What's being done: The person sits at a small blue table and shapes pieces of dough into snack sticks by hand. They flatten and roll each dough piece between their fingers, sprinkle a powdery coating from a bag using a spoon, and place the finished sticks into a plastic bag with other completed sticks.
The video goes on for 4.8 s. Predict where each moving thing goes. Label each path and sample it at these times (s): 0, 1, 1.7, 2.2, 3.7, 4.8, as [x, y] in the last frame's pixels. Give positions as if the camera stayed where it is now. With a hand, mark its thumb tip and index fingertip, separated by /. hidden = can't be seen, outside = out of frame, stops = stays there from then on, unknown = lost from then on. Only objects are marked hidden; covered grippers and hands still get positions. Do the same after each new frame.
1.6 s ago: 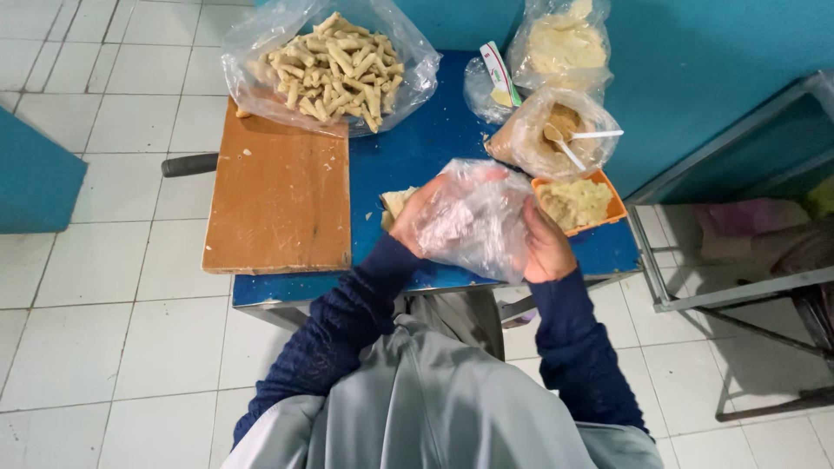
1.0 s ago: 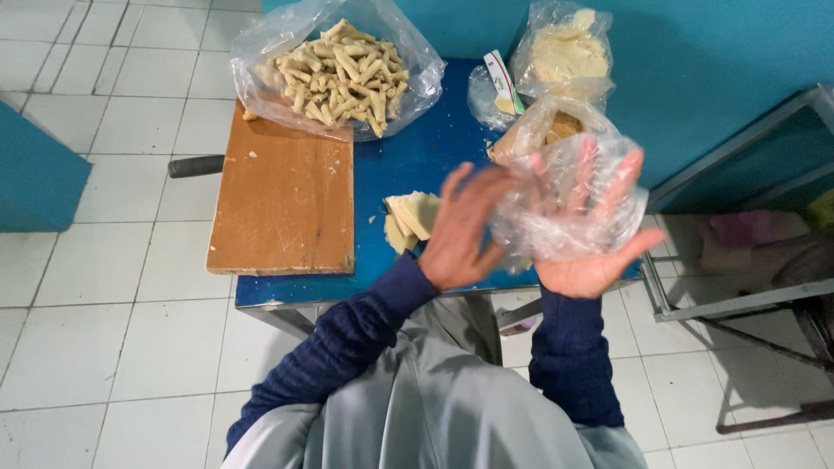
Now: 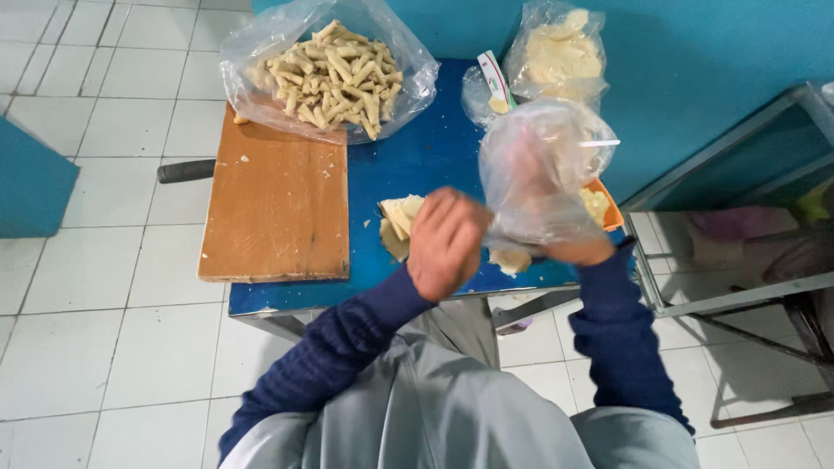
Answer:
empty clear plastic bag: [541, 176] [476, 48] [473, 56] stops
thick stack of dough wrappers: [404, 214] [404, 214] [421, 219] [445, 216] [302, 216] [305, 209]
left hand: [487, 235]/[494, 217] [379, 262]/[376, 230] [397, 244]/[390, 219] [408, 207]/[398, 178] [273, 251]/[281, 232] [366, 243]/[382, 222]
right hand: [501, 214]/[505, 151] [444, 61]/[439, 23] [431, 233]/[421, 192] [452, 238]/[458, 209] [406, 240]/[406, 220] [408, 235]/[401, 200]

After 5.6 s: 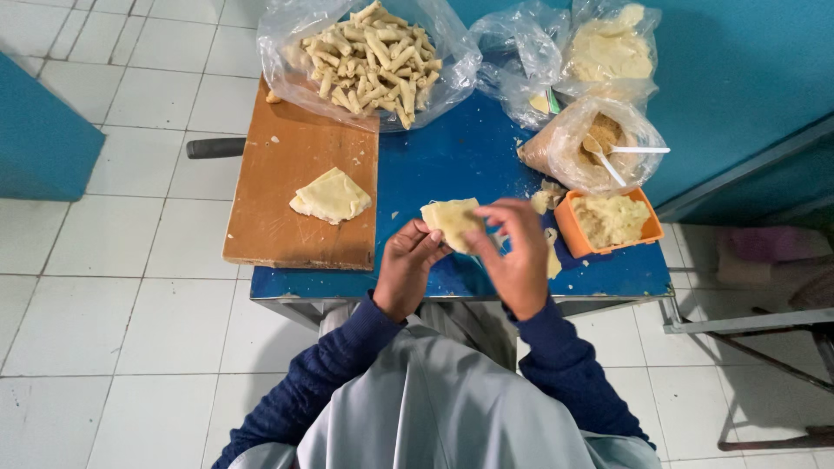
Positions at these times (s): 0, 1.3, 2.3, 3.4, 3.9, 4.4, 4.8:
thin stack of dough wrappers: [451, 223] [428, 225] [432, 234] [426, 231] [428, 226] [432, 231] [432, 240]
single dough wrapper: hidden hidden [440, 227] [499, 162] [467, 182] stops
single dough wrapper: hidden hidden hidden hidden hidden [442, 223] [462, 227]
left hand: [436, 232]/[435, 232] [418, 231]/[420, 217] [436, 238]/[428, 223] [424, 235]/[417, 220] [421, 235]/[419, 220] [428, 235]/[425, 226] [430, 233]/[424, 225]
right hand: [470, 231]/[480, 209] [475, 182]/[473, 176] [451, 231]/[446, 232] [505, 161]/[503, 156] [474, 193]/[465, 185] [451, 224]/[449, 222] [476, 214]/[471, 214]

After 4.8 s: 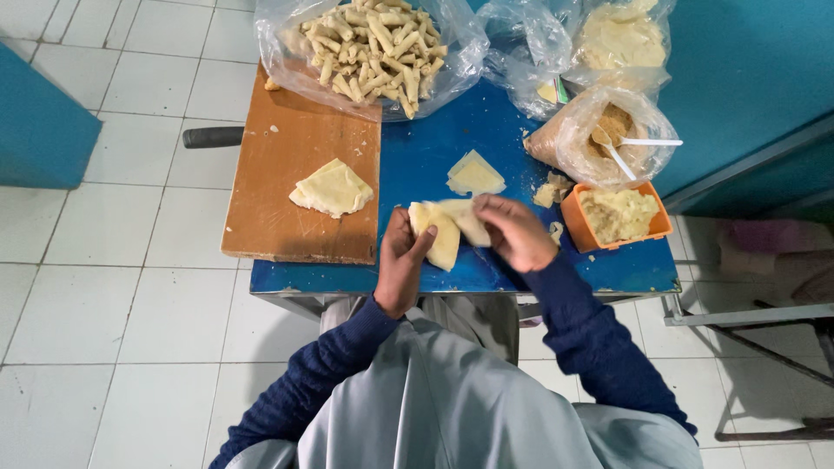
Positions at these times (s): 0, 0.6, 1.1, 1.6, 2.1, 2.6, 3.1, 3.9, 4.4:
single dough wrapper: [465, 219] [471, 177] stops
torn dough wrapper: hidden hidden hidden hidden [465, 219] [484, 209] [498, 220] [461, 252] [457, 253]
left hand: [433, 226]/[427, 217] [421, 225]/[420, 221] [420, 225]/[421, 221] [421, 225]/[425, 223] [420, 225]/[425, 219] [413, 225]/[419, 216] [432, 233]/[432, 232] [446, 241]/[441, 229] [442, 236]/[437, 230]
right hand: [479, 206]/[474, 207] [477, 191]/[475, 186] [482, 188]/[480, 186] [463, 212]/[461, 205] [472, 211]/[470, 212] [505, 208]/[502, 207] [512, 226]/[512, 225] [484, 236]/[481, 240] [458, 261]/[459, 237]

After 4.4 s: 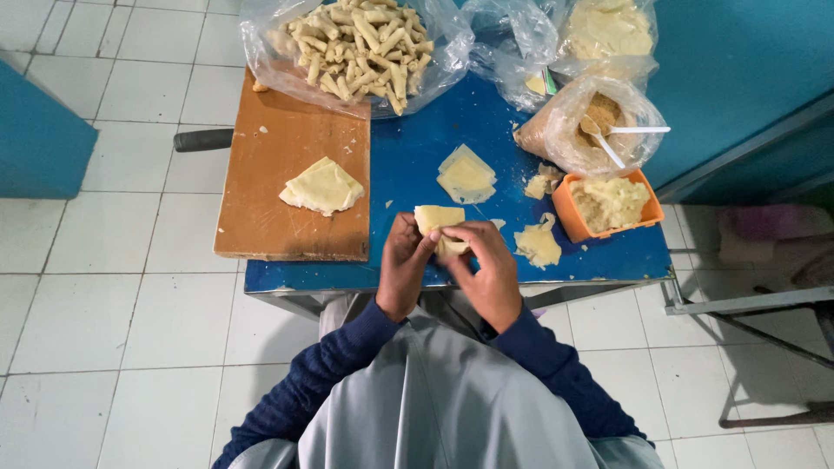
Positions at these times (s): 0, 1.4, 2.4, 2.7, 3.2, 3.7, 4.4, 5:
torn dough wrapper: [451, 248] [537, 205] stops
single dough wrapper: hidden hidden [486, 202] [487, 182] [468, 179] [468, 179] hidden hidden
single dough wrapper: hidden hidden hidden hidden [450, 222] [448, 222] [467, 179] [466, 183]
left hand: [436, 231]/[431, 225] [433, 231]/[430, 232] [424, 231]/[418, 225] [428, 230]/[416, 220] [439, 235]/[431, 217] [439, 235]/[433, 218] [420, 230]/[409, 221] [425, 230]/[416, 225]
right hand: [452, 255]/[452, 232] [450, 244]/[463, 227] [503, 194]/[501, 190] [503, 172]/[500, 169] [464, 228]/[456, 220] [454, 234]/[458, 230] [473, 197]/[473, 193] [437, 240]/[445, 224]

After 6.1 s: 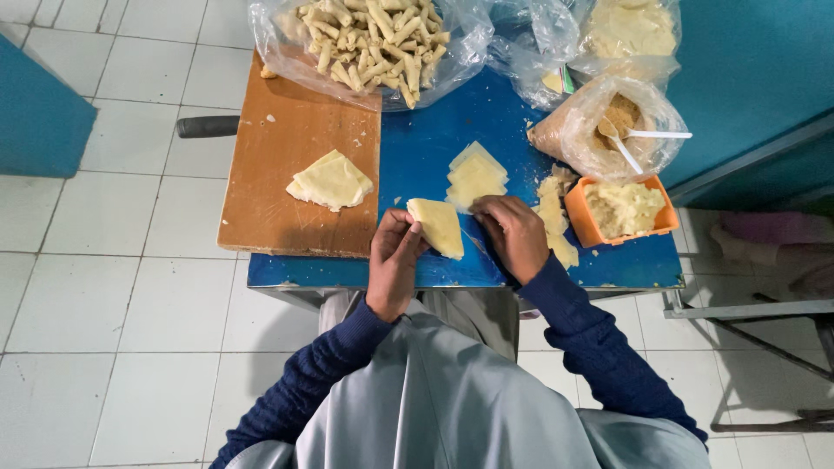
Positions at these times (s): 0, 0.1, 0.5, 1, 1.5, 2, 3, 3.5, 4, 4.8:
thin stack of dough wrappers: [438, 227] [440, 230] [470, 235] [471, 242] [471, 241] [442, 238] [450, 239] [444, 241] [430, 225] [435, 230]
single dough wrapper: hidden hidden hidden hidden hidden hidden [457, 237] [469, 228] [528, 186] [475, 197]
left hand: [416, 224]/[416, 225] [420, 226]/[421, 227] [468, 227]/[470, 212] [464, 235]/[462, 226] [464, 234]/[464, 226] [438, 231]/[435, 229] [444, 234]/[439, 231] [438, 232]/[434, 224] [420, 227]/[413, 218] [433, 230]/[424, 223]
right hand: [479, 217]/[477, 211] [482, 211]/[478, 204] [476, 177]/[481, 172] [476, 173]/[478, 170] [514, 150]/[515, 150] [503, 236]/[504, 224] [469, 236]/[462, 236] [488, 226]/[485, 225] [540, 184]/[539, 180] [456, 244]/[458, 223]

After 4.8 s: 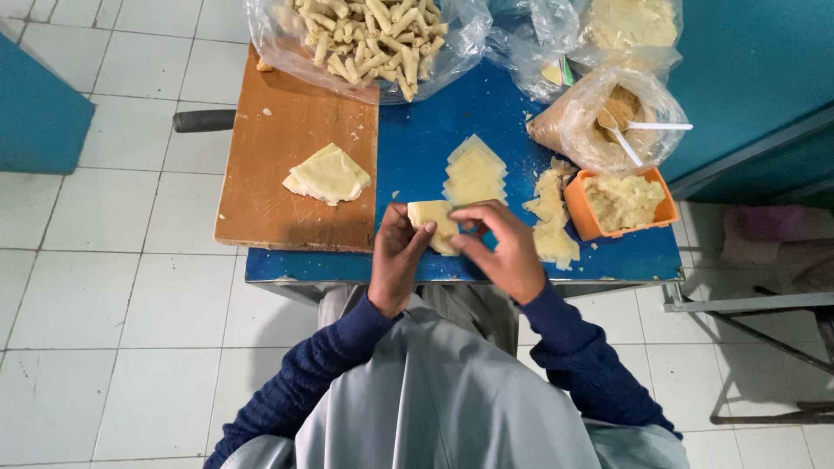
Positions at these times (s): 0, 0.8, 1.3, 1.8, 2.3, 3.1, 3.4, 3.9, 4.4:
thin stack of dough wrappers: [434, 224] [396, 203] [335, 164] [322, 162] stops
single dough wrapper: hidden [512, 173] [472, 197] [477, 203] stops
left hand: [432, 224]/[423, 217] [388, 208]/[368, 180] [317, 169]/[304, 153] [471, 262]/[475, 225] [469, 261]/[472, 224] [471, 262]/[472, 225] [471, 261]/[473, 225] [469, 255]/[470, 213] [466, 242]/[460, 203]
right hand: [455, 238]/[457, 217] [517, 177]/[514, 171] [486, 229]/[474, 216] [582, 233]/[597, 204] [589, 249]/[613, 215] [587, 249]/[610, 220] [581, 241]/[600, 229] [533, 236]/[529, 205] [507, 208]/[488, 185]

